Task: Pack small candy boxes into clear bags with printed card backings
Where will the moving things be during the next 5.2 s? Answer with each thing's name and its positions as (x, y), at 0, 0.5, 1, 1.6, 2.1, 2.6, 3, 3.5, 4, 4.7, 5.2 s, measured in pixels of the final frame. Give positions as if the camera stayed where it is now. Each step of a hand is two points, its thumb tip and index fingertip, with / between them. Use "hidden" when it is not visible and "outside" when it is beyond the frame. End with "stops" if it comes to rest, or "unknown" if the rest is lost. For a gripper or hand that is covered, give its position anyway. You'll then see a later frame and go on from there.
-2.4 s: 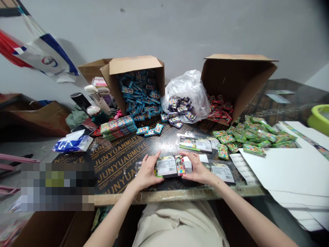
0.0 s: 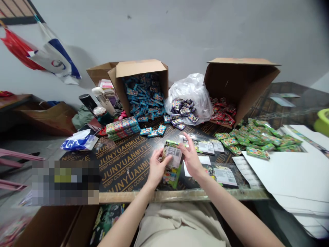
clear bag with printed card: (172, 165) (183, 166) (189, 168) (188, 170) (186, 171) (184, 171) (183, 174) (181, 173) (153, 167) (173, 162) (174, 173)
left hand: (172, 157)/(167, 147) (170, 149)/(170, 148) (177, 155)/(175, 155) (178, 156)/(179, 160) (179, 157)/(185, 156) (178, 157)/(183, 155) (176, 157)/(177, 160) (180, 155)/(181, 156) (161, 175)/(164, 160) (164, 151)/(165, 144) (171, 154)/(171, 151)
right hand: (182, 143)/(186, 133) (187, 145)/(189, 138) (187, 152)/(186, 150) (192, 157)/(187, 154) (195, 157)/(194, 156) (197, 155)/(198, 157) (180, 151)/(184, 152) (177, 150)/(178, 148) (190, 158)/(191, 157) (190, 158)/(189, 161) (180, 148)/(182, 135)

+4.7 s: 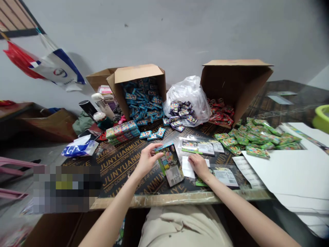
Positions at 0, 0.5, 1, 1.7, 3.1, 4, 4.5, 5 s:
clear bag with printed card: (171, 165) (173, 173) (175, 176) (176, 176) (119, 127) stops
white sticker sheet: (190, 167) (190, 167) (190, 167) (190, 167) (188, 164) (178, 164) (183, 164) (182, 170)
left hand: (163, 153)/(163, 147) (169, 156)/(170, 153) (171, 161)/(172, 163) (172, 164)/(171, 166) (138, 130)/(132, 122) (171, 166)/(168, 158) (172, 172)/(169, 162) (174, 171)/(162, 160)
right hand: (190, 159)/(189, 162) (178, 150)/(179, 137) (184, 156)/(182, 149) (174, 156)/(177, 158) (189, 157)/(189, 158) (191, 163)/(194, 146) (195, 162)/(195, 152) (193, 168)/(190, 156)

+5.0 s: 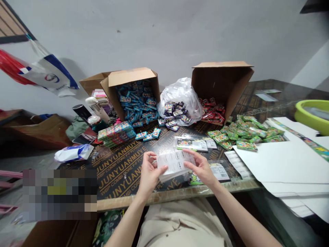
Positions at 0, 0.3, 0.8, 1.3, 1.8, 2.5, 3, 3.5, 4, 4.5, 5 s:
white sticker sheet: (175, 165) (172, 163) (172, 163) (177, 169) (177, 166) (165, 158) (191, 161) (185, 163) stops
clear bag with printed card: (211, 174) (211, 174) (211, 174) (211, 174) (211, 174) (210, 172) (210, 167) stops
clear bag with printed card: (192, 144) (192, 144) (192, 144) (192, 144) (192, 144) (192, 144) (192, 144) (188, 142) (191, 142) (160, 161) (162, 177)
left hand: (168, 166)/(156, 158) (169, 167)/(168, 162) (167, 161)/(166, 164) (169, 166)/(167, 166) (168, 166)/(167, 167) (154, 155)/(150, 158) (186, 157)/(185, 157) (181, 155)/(177, 150) (169, 162)/(167, 160) (151, 152)/(169, 148) (170, 182)/(174, 161)
right hand: (186, 163)/(183, 152) (184, 164)/(182, 158) (185, 159)/(186, 164) (186, 162)/(187, 158) (189, 158)/(189, 161) (208, 161)/(212, 157) (206, 158)/(208, 157) (188, 148)/(189, 138) (189, 138)/(190, 134) (166, 153)/(173, 144) (168, 175)/(172, 169)

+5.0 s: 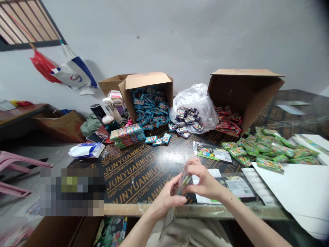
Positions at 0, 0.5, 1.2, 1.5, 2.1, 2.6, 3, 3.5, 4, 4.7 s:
clear bag with printed card: (177, 192) (177, 200) (178, 172) (184, 178) (181, 182) (180, 184) (181, 183) (159, 174) (155, 176) (155, 175)
blue candy box: (166, 138) (166, 138) (166, 138) (166, 138) (166, 138) (166, 138) (166, 138) (166, 138) (166, 138) (170, 169)
left hand: (187, 201)/(189, 174) (181, 189)/(183, 177) (175, 180)/(175, 175) (183, 180)/(179, 168) (174, 172)/(177, 168) (177, 169)/(175, 169) (177, 177)/(180, 174) (141, 165)/(138, 163) (135, 174)/(134, 175) (169, 160)/(164, 152)
right hand: (182, 190)/(187, 184) (185, 175)/(189, 153) (181, 183)/(177, 180) (188, 157)/(188, 157) (188, 163)/(186, 161) (185, 168)/(183, 168) (192, 176)/(186, 171) (175, 177)/(173, 169) (163, 145)/(166, 132) (176, 178)/(174, 160)

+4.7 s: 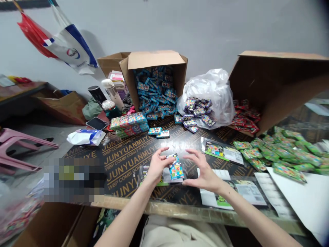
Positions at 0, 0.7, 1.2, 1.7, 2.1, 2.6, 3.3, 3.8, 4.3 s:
clear bag with printed card: (159, 176) (166, 174) (167, 174) (168, 170) (165, 180) (162, 178) (163, 178) (155, 180) (163, 178)
blue candy box: (175, 168) (194, 174) (195, 174) (188, 166) hidden hidden hidden hidden hidden
purple candy box: hidden (195, 128) (195, 128) (195, 128) (195, 128) (191, 153) (196, 168) (180, 175) (192, 170)
left hand: (176, 159)/(169, 149) (173, 185)/(174, 157) (173, 186)/(171, 155) (173, 180)/(168, 151) (178, 194)/(185, 164) (187, 179)/(180, 155) (176, 192)/(174, 161) (180, 167)/(172, 155) (172, 189)/(172, 160)
right hand: (184, 182)/(182, 160) (192, 186)/(190, 161) (194, 187)/(190, 167) (191, 176)/(191, 156) (190, 135)/(197, 123) (195, 146)/(193, 152) (198, 176)/(195, 158) (188, 196)/(190, 178) (194, 179)/(189, 160)

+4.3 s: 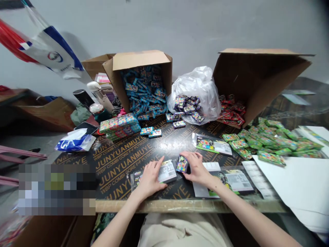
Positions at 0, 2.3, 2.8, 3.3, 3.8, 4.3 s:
clear bag with printed card: (155, 175) hidden hidden hidden (160, 168) (154, 176)
white plastic bag of purple candy boxes: (194, 97) (192, 94) (189, 88) (189, 93) stops
red candy box: hidden hidden hidden hidden (217, 118) (179, 171)
right hand: (186, 173)/(180, 156) (209, 116)/(212, 109) (184, 103)/(184, 93) (202, 107)/(202, 108) (212, 121)/(211, 115) (189, 182)/(187, 167)

